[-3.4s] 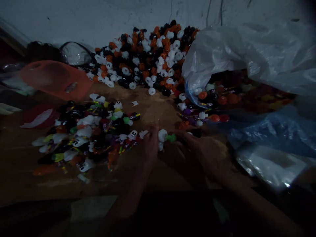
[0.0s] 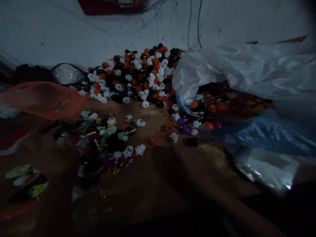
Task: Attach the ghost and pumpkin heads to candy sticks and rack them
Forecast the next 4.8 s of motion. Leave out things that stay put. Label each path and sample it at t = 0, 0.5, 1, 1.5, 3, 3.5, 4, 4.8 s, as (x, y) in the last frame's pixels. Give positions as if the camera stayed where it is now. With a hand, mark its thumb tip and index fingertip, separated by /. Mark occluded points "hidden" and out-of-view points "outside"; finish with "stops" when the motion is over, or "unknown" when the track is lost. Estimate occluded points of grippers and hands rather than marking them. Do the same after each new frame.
white ghost head: (174, 138) (174, 138) (162, 140) (161, 148) hidden hidden hidden hidden
purple candy stick: (181, 122) (181, 122) (176, 132) (168, 148) hidden hidden hidden hidden
white ghost head: (145, 104) (145, 104) (145, 104) (145, 104) (145, 104) (145, 104) (145, 108) (156, 138)
purple candy stick: (187, 130) (187, 130) (187, 130) (187, 130) (187, 130) (187, 130) (180, 133) (167, 139)
right hand: (171, 155)/(168, 150) (190, 134)/(187, 131) unknown

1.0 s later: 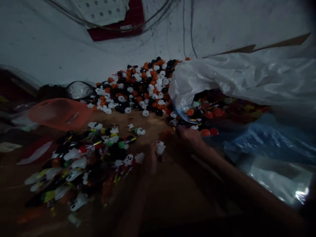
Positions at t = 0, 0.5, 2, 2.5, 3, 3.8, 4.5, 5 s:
white ghost head: (160, 148) (158, 156) hidden hidden hidden hidden hidden hidden
purple candy stick: (173, 139) (164, 156) hidden hidden hidden hidden hidden hidden
white ghost head: (146, 113) (146, 113) (146, 113) (146, 113) (145, 117) (155, 146) hidden hidden
purple candy stick: (178, 127) (178, 127) (178, 127) (178, 127) (174, 133) (163, 147) (171, 159) (170, 162)
left hand: (158, 143)/(163, 142) (154, 143)/(163, 151) (144, 134)/(144, 129) (134, 121)/(134, 116) (145, 118)/(147, 116) (150, 137)/(156, 144) (166, 145)/(166, 158) (172, 164)/(171, 167)

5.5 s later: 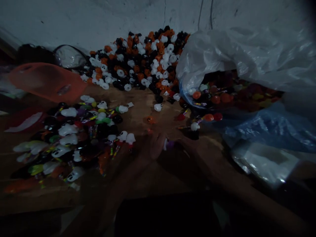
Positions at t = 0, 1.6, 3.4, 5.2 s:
purple candy stick: (170, 144) (82, 112) stops
white candy stick: (195, 126) (195, 126) (158, 122) (155, 150)
left hand: (165, 136)/(168, 143) (77, 112)/(76, 101) unknown
right hand: (179, 151)/(174, 145) (165, 137)/(161, 138) (163, 119)/(162, 121) (159, 150)/(159, 144)

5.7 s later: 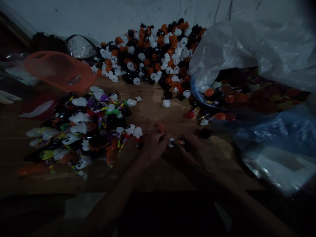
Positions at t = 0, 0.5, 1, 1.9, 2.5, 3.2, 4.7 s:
orange pumpkin head: hidden hidden (164, 145) (165, 149) (166, 151) (172, 151) hidden
white candy stick: (171, 142) (173, 142) (176, 144) (176, 141) (176, 146) (177, 151) (182, 157)
left hand: (170, 135)/(167, 148) (170, 133)/(169, 139) (164, 131)/(168, 142) (171, 141)/(170, 140) (166, 133)/(169, 144) (173, 136)/(174, 148) (183, 145)/(180, 150)
right hand: (179, 146)/(178, 146) (177, 148)/(176, 149) (182, 150)/(174, 141) (184, 146)/(179, 143) (184, 151)/(177, 145) (187, 160)/(179, 146) (189, 166)/(185, 165)

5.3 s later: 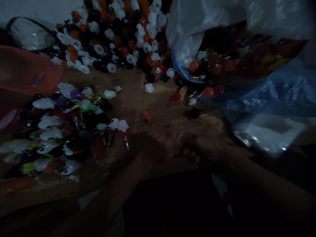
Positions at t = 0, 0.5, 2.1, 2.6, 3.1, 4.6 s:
orange pumpkin head: hidden (169, 142) hidden hidden (68, 114) (68, 114)
black plastic head: (194, 113) (194, 113) (194, 113) hidden hidden (163, 119)
white candy stick: (192, 101) (192, 101) (192, 101) (192, 101) hidden (170, 122)
left hand: (178, 138)/(175, 137) (171, 125)/(170, 141) (168, 131)/(164, 141) unknown
right hand: (177, 145)/(179, 155) (182, 148)/(176, 142) (177, 139)/(167, 132) (200, 113)/(199, 104) (196, 100)/(191, 100) (180, 133)/(174, 127)

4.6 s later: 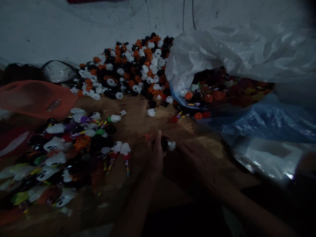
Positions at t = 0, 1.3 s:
black plastic head: (164, 143) (65, 129)
white candy stick: (171, 145) (86, 134)
left hand: (162, 133)/(169, 138) (82, 125)/(81, 123)
right hand: (181, 158)/(175, 151) (178, 137)/(173, 135)

